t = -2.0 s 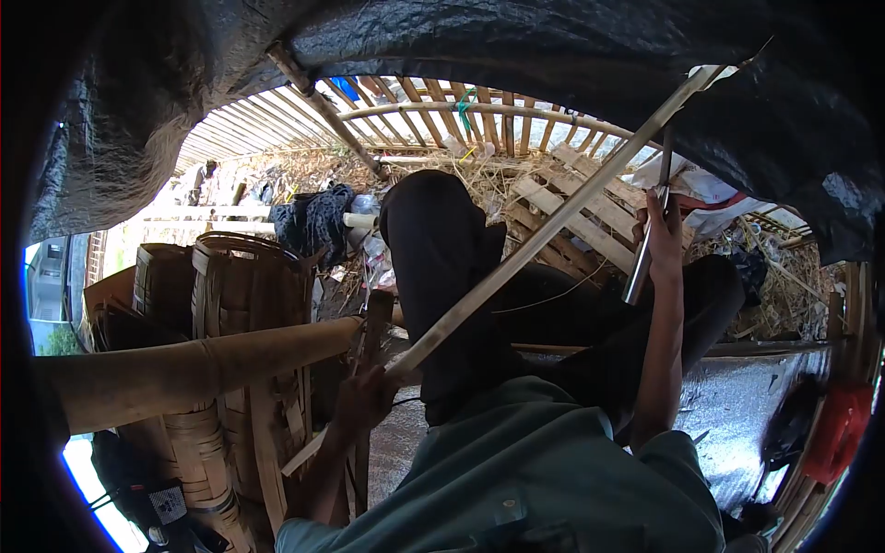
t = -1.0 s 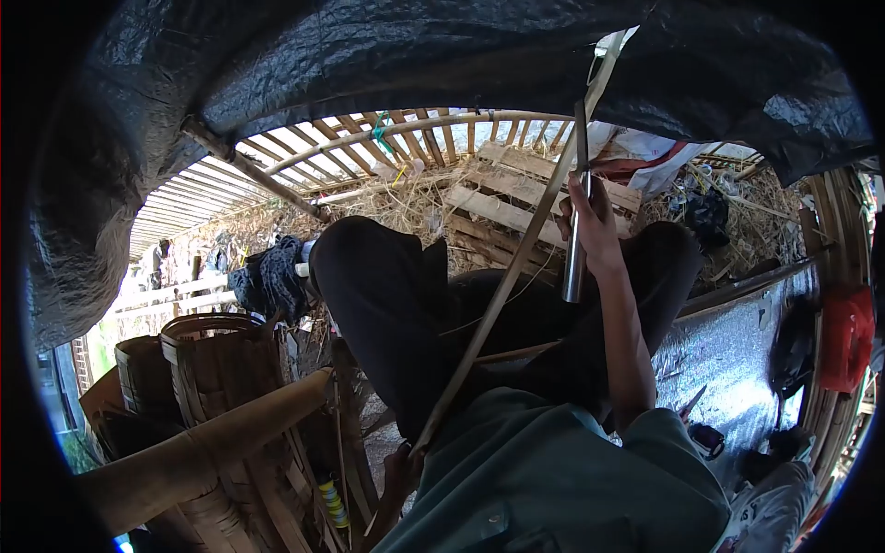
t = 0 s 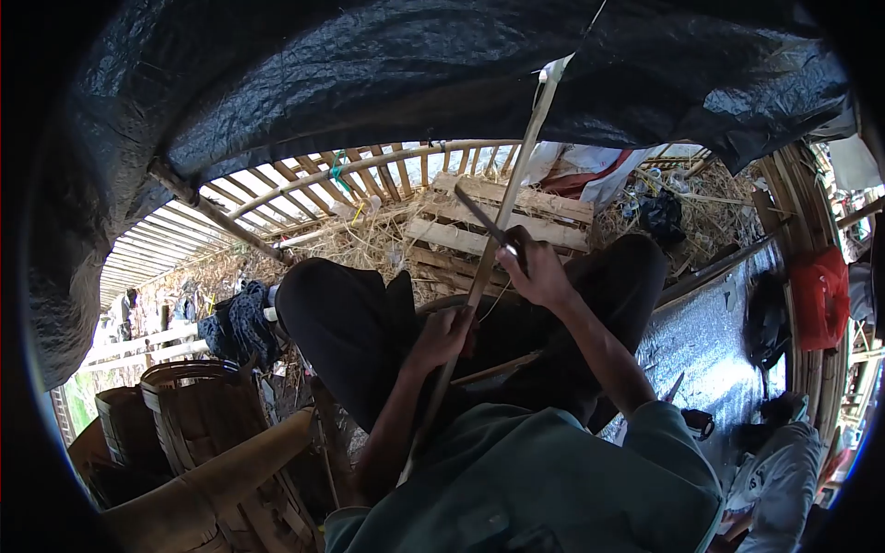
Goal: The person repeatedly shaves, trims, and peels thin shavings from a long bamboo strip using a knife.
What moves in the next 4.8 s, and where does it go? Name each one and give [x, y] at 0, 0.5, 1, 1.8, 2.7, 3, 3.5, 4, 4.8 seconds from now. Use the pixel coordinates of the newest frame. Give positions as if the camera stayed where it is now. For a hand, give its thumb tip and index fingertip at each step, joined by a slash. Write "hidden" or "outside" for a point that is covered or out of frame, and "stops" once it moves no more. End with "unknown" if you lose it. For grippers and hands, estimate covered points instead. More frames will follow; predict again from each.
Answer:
long bamboo strip: [483, 274] [482, 251] [486, 246] [494, 225] [498, 218] [496, 221] stops
knife with metal handle: [509, 246] [503, 285] [516, 263] [536, 182] [526, 237] [526, 200] [548, 160] [567, 155] [528, 186]
left hand: [473, 308]/[473, 324] [463, 310]/[462, 325] [461, 321]/[462, 329] [466, 330]/[458, 339] [465, 330]/[457, 338] [464, 329]/[455, 337] [465, 330]/[457, 336] [460, 334]/[461, 339] [473, 277]/[475, 303]
right hand: [497, 254]/[508, 236] [502, 287]/[519, 270] [508, 276]/[518, 253] [526, 187]/[542, 190] [521, 247]/[531, 225] [522, 212]/[535, 195] [530, 161]/[549, 156] [550, 152]/[566, 158] [517, 195]/[538, 190]

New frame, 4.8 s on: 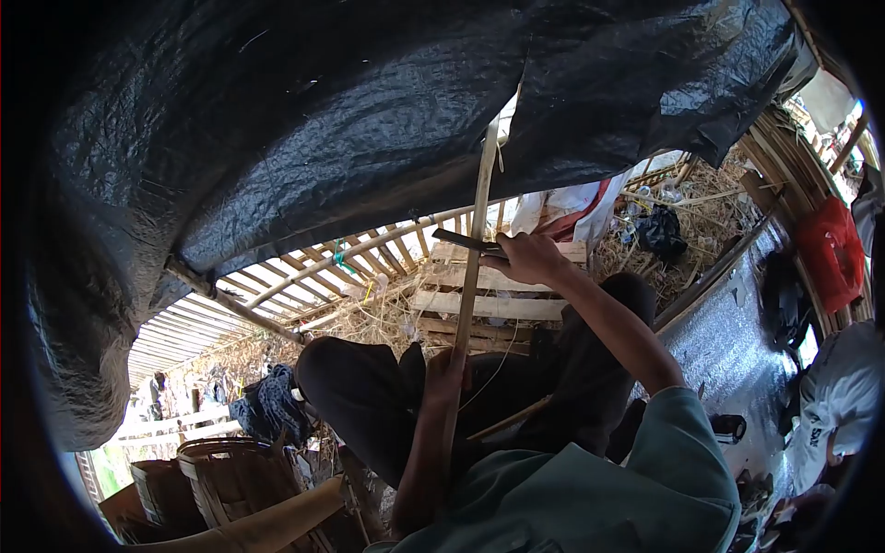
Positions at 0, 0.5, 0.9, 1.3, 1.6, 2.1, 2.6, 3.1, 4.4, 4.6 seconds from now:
long bamboo strip: [469, 290] [464, 317] [467, 330] [463, 320] [468, 302] [472, 291] [475, 293] [474, 290] [483, 295] [480, 296]
knife with metal handle: [495, 250] [493, 248] [514, 217] [483, 286] [512, 239] [509, 237] [507, 246] [511, 205] [539, 209] [543, 215]
left hand: [459, 342]/[467, 365] [456, 351]/[464, 377] [467, 372]/[465, 363] [459, 360]/[464, 379] [463, 366]/[460, 373] [467, 374]/[460, 378] [466, 377]/[461, 382] [466, 377]/[460, 382] [477, 382]/[466, 377] [477, 386]/[466, 378]
right hand: [484, 262]/[507, 251] [482, 260]/[500, 255] [500, 229]/[518, 231] [481, 299]/[497, 288] [500, 245]/[517, 243] [505, 246]/[519, 235] [502, 250]/[511, 233] [496, 213]/[513, 218] [528, 186]/[531, 207] [537, 187]/[535, 216]

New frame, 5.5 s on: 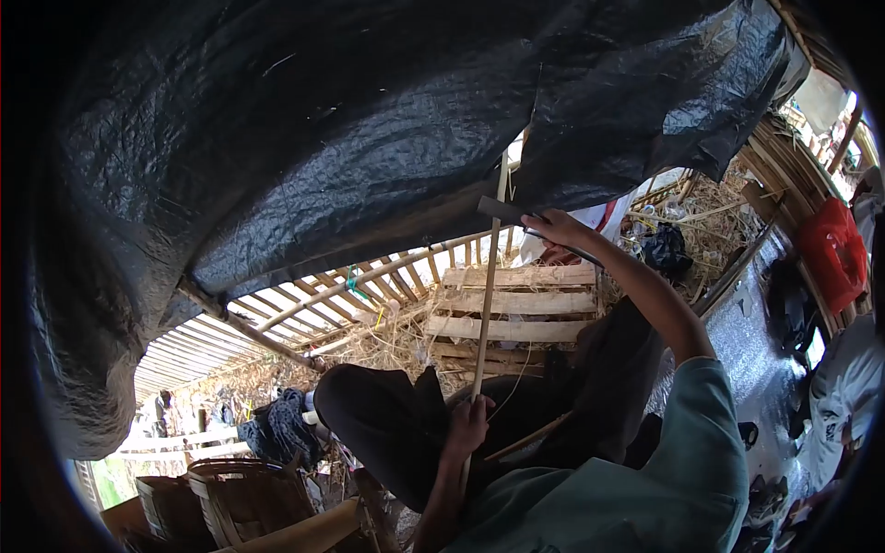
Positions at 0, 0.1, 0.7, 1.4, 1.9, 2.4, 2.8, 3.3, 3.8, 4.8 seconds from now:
knife with metal handle: [534, 224] [540, 224] [537, 209] [550, 220] [551, 213] [536, 213] [562, 213] [550, 225] [550, 200] [545, 213]
right hand: [523, 215]/[534, 228] [531, 200]/[534, 222] [527, 198]/[530, 199] [538, 196]/[537, 211] [538, 191]/[542, 202] [530, 201]/[536, 209] [549, 184]/[549, 197] [533, 200]/[539, 216] [544, 173]/[541, 190] [531, 192]/[534, 207]

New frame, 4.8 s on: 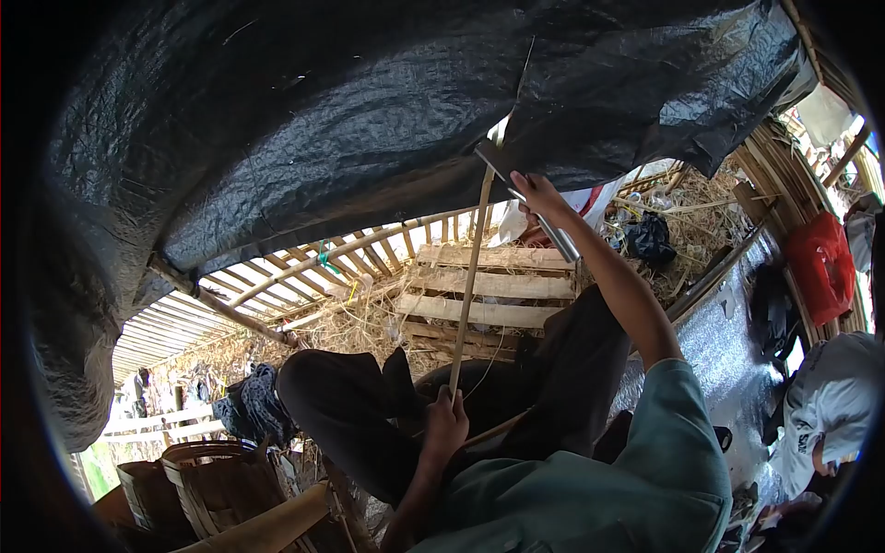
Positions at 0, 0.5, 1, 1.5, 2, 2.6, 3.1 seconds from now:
knife with metal handle: [526, 196] [519, 197] [524, 228] [540, 207] [535, 204] [522, 215] [524, 197]
right hand: [512, 173]/[514, 188] [505, 195]/[511, 195] [522, 239]/[518, 224] [526, 214]/[525, 200] [528, 207]/[523, 195] [531, 220]/[519, 210] [526, 203]/[518, 196]

